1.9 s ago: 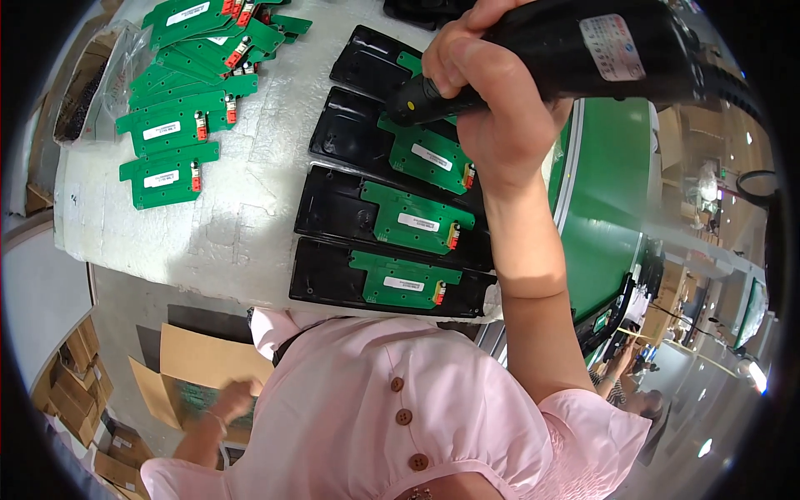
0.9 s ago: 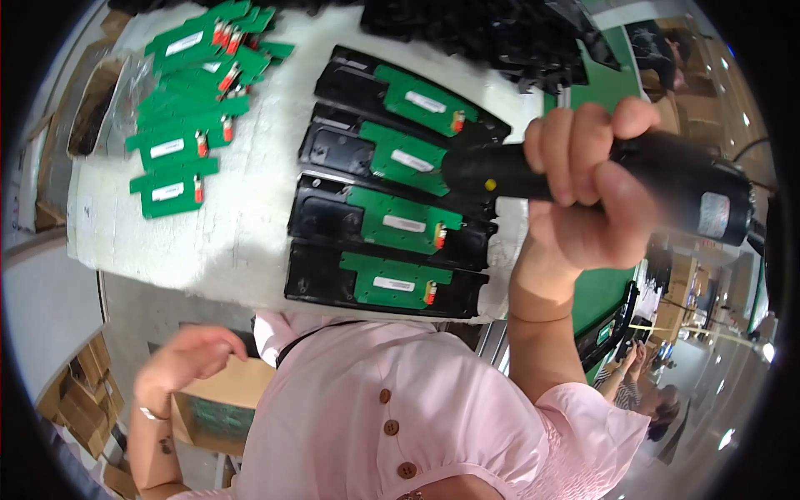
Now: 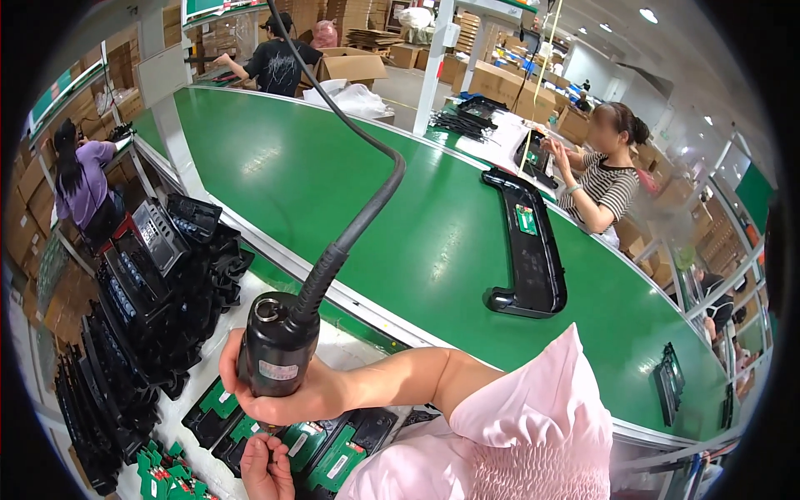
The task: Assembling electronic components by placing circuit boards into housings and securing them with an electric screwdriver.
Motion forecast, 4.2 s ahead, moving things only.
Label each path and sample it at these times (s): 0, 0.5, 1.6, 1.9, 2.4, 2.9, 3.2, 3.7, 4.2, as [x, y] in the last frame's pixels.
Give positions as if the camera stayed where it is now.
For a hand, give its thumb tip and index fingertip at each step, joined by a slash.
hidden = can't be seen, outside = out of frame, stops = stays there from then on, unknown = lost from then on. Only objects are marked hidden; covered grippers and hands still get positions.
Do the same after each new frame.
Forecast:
black electric screwdriver: [278, 352] [262, 365] [281, 424] [291, 445] [244, 399] [230, 403] [240, 437] [264, 443] [231, 368]
left hand: [256, 440]/[264, 434] [254, 449]/[258, 444] [273, 443]/[282, 444] [275, 453]/[287, 444] [294, 454]/[308, 442] [285, 458]/[287, 448] [277, 451]/[281, 441] [274, 442]/[287, 428] [286, 446]/[296, 440]
right hand: [256, 412]/[233, 383] [241, 427]/[220, 397] [302, 438]/[266, 399] [311, 457]/[272, 428] [234, 409]/[213, 387] [229, 417]/[212, 406] [240, 432]/[206, 416] [276, 449]/[242, 432] [224, 378]/[205, 367]

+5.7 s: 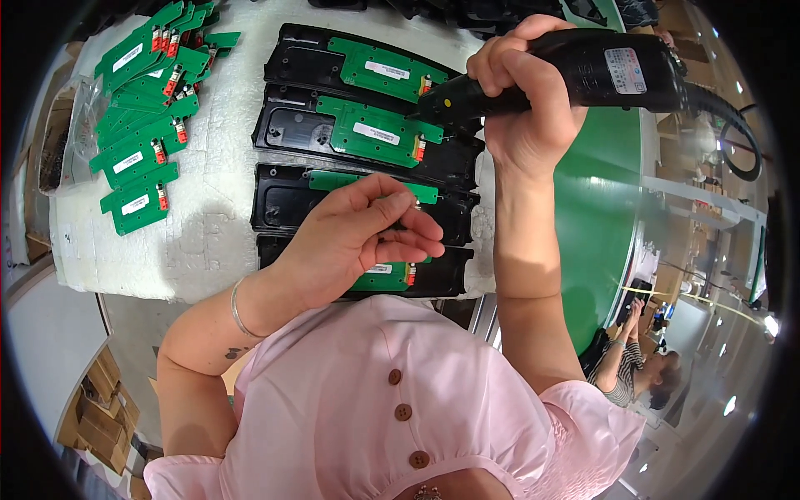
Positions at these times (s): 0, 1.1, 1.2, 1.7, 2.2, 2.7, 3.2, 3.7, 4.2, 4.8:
black electric screwdriver: [556, 77] [590, 278] [590, 267] [558, 149] [564, 152] [601, 286] [589, 141] [578, 115] [597, 138] [572, 323]
handful of small black screws: [394, 229] [403, 235] [410, 238] [402, 251] [399, 244] [396, 237] [390, 242] hidden hidden [396, 266]
left hand: [399, 195]/[425, 199] [403, 189]/[438, 199] [407, 191]/[442, 202] [409, 217]/[428, 229] [401, 202]/[414, 198] [404, 184]/[426, 192] [400, 208]/[428, 212] [399, 216]/[415, 219] [404, 213]/[419, 208] [405, 223]/[437, 236]
right hand: [519, 57]/[523, 29] [612, 327]/[674, 306] [598, 296]/[667, 269] [515, 127]/[534, 89] [530, 158]/[557, 111] [626, 351]/[671, 322] [564, 119]/[577, 91] [542, 94]/[549, 75] [576, 128]/[590, 109] [581, 376]/[638, 356]

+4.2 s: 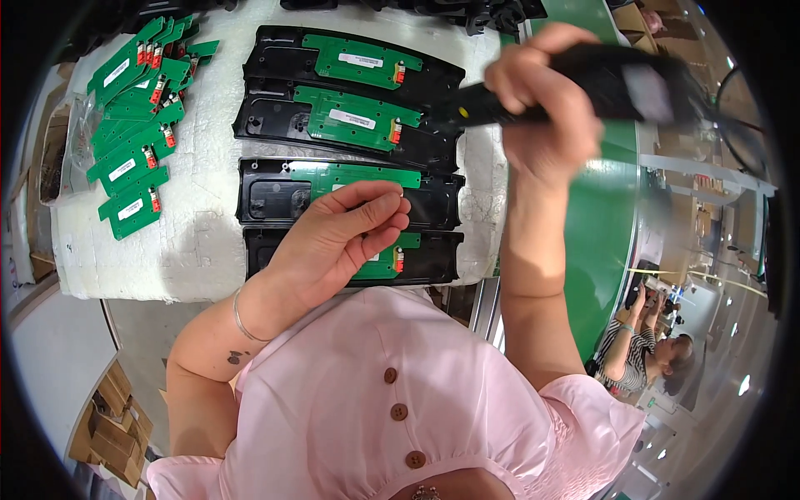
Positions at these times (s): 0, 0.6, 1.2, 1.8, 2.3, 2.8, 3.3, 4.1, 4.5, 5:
black electric screwdriver: [569, 90] [561, 285] [523, 181] [557, 292] [540, 257] [519, 145] [554, 235] [528, 247] [524, 229] [558, 331]
handful of small black screws: hidden [379, 248] hidden hidden [381, 255] [368, 264] [342, 235] [387, 294] [360, 278] [374, 281]
left hand: [384, 194]/[401, 189] [385, 202]/[420, 215] [383, 241]/[400, 255] [370, 215]/[390, 215] [378, 205]/[415, 218] [374, 228]/[402, 229] [379, 223]/[399, 221] [393, 256]/[426, 264] [398, 280]/[409, 281] [383, 233]/[401, 237]
right hand: [545, 83]/[556, 61] [578, 347]/[643, 316] [476, 176]/[482, 122] [593, 371]/[664, 329] [539, 281]/[617, 226] [476, 137]/[479, 97] [571, 264]/[631, 221] [515, 245]/[531, 188] [477, 223]/[489, 180] [584, 424]/[641, 391]

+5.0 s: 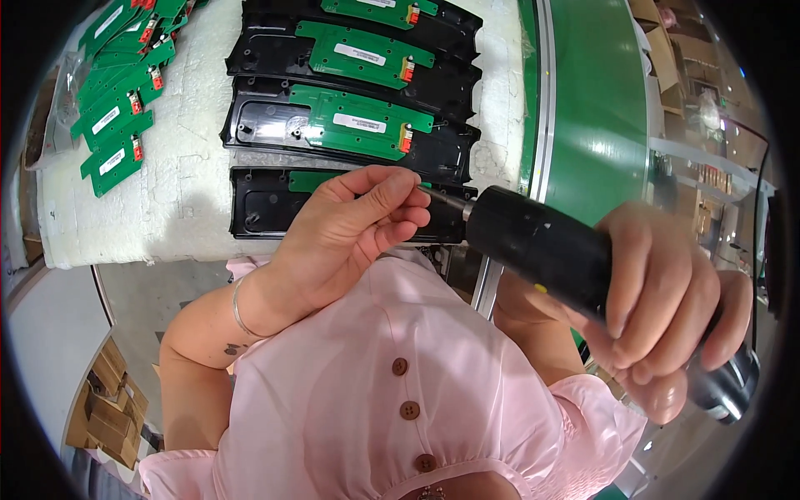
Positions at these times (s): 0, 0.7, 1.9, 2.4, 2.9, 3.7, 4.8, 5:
black electric screwdriver: [610, 285] [599, 132] [597, 262] [538, 120] [535, 125] [497, 113] [576, 245] [590, 255]
handful of small black screws: [379, 230] [399, 234] [367, 222] [346, 218] [319, 205] [337, 227] [303, 198] [309, 187]
left hand: [392, 173]/[413, 179] [419, 193]/[448, 201] [378, 175]/[413, 179] [375, 206]/[400, 213] [352, 188]/[378, 180] [337, 176]/[385, 179] [338, 185]/[357, 186] [340, 162]/[361, 160]
right hand: [639, 400]/[704, 356] [585, 119]/[594, 75] [627, 374]/[700, 326] [485, 117]/[481, 36] [449, 120]/[473, 63] [480, 110]/outside [636, 381]/[733, 318] [652, 381]/[732, 331]

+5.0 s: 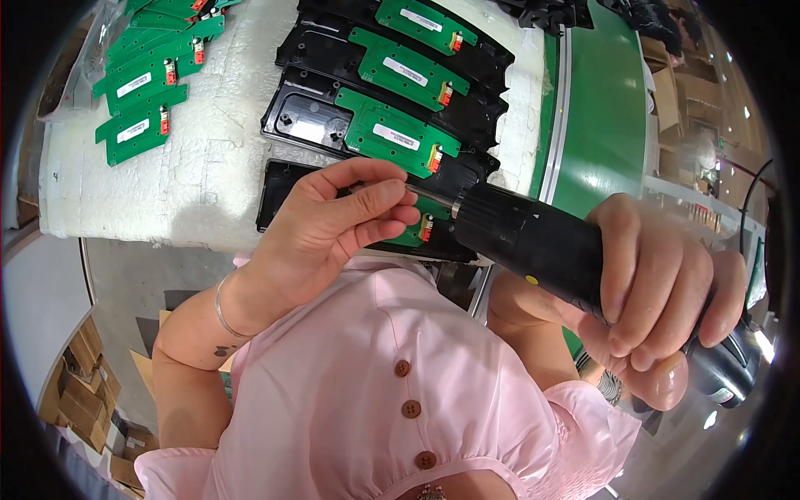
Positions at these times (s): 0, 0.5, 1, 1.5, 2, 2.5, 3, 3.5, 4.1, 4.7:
black electric screwdriver: [606, 272] [610, 264] [601, 266] [566, 110] [549, 78] [602, 229] [598, 248] [579, 244] [561, 80] [576, 87]
handful of small black screws: [348, 191] [357, 184] [354, 185] [351, 186] [349, 187] [362, 187] [376, 187] [376, 175] hidden hidden
left hand: [383, 172]/[399, 173] [386, 168]/[405, 166] [382, 162]/[406, 175] [396, 198]/[429, 205] [386, 183]/[402, 179] [372, 149]/[398, 151] [379, 131]/[399, 152] [377, 124]/[394, 144] [413, 178]/[437, 193] [383, 149]/[405, 143]
right hand: [652, 363]/[708, 327] [660, 355]/[708, 315] [640, 364]/[700, 322] [543, 100]/[544, 39] [496, 73]/[499, 26] [656, 341]/[722, 282] [637, 370]/[698, 334] [634, 370]/[690, 328] [539, 64]/[540, 12] [541, 91]/[576, 31]

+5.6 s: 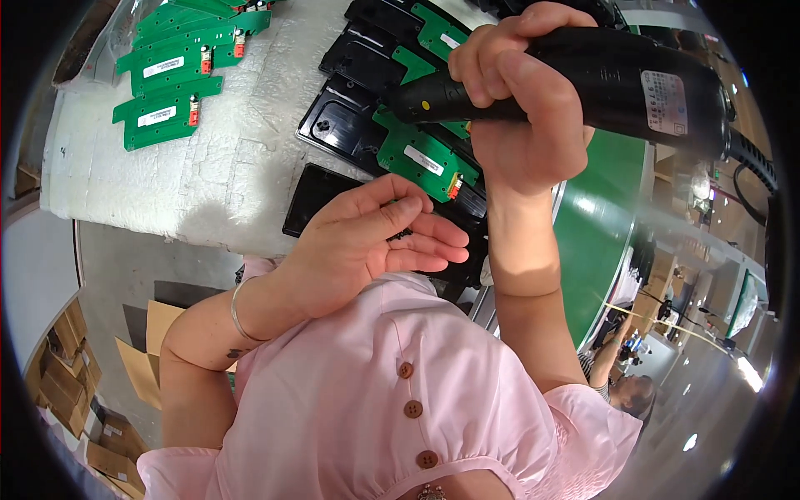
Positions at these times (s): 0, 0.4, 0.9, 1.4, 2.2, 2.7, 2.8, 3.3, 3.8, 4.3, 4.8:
black electric screwdriver: [562, 85] [558, 64] [605, 307] [579, 301] [565, 255] [582, 329] [578, 328] [577, 249] [572, 217] [586, 308] [571, 300]
handful of small black screws: [400, 234] [366, 206] [382, 260] [393, 296] [401, 260] [404, 263] [404, 264] [407, 267] [387, 252] [369, 234] [392, 249]
left hand: [411, 195]/[442, 208] [412, 205]/[426, 197] [402, 198]/[427, 195] [419, 274]/[433, 281] [435, 256]/[445, 263] [403, 228]/[422, 223] [407, 228]/[426, 227] [413, 233]/[441, 241] [422, 253]/[431, 251] [398, 226]/[417, 215] [395, 214]/[423, 223]
right hand: [522, 32]/[536, 12] [455, 23]/[497, 11] [654, 434]/[700, 386] [597, 340]/[640, 310] [522, 245]/[550, 205] [603, 397]/[655, 378] [593, 406]/[643, 383] [567, 244]/[594, 188] [531, 197]/[550, 157] [618, 386]/[671, 347] [591, 367]/[645, 331]

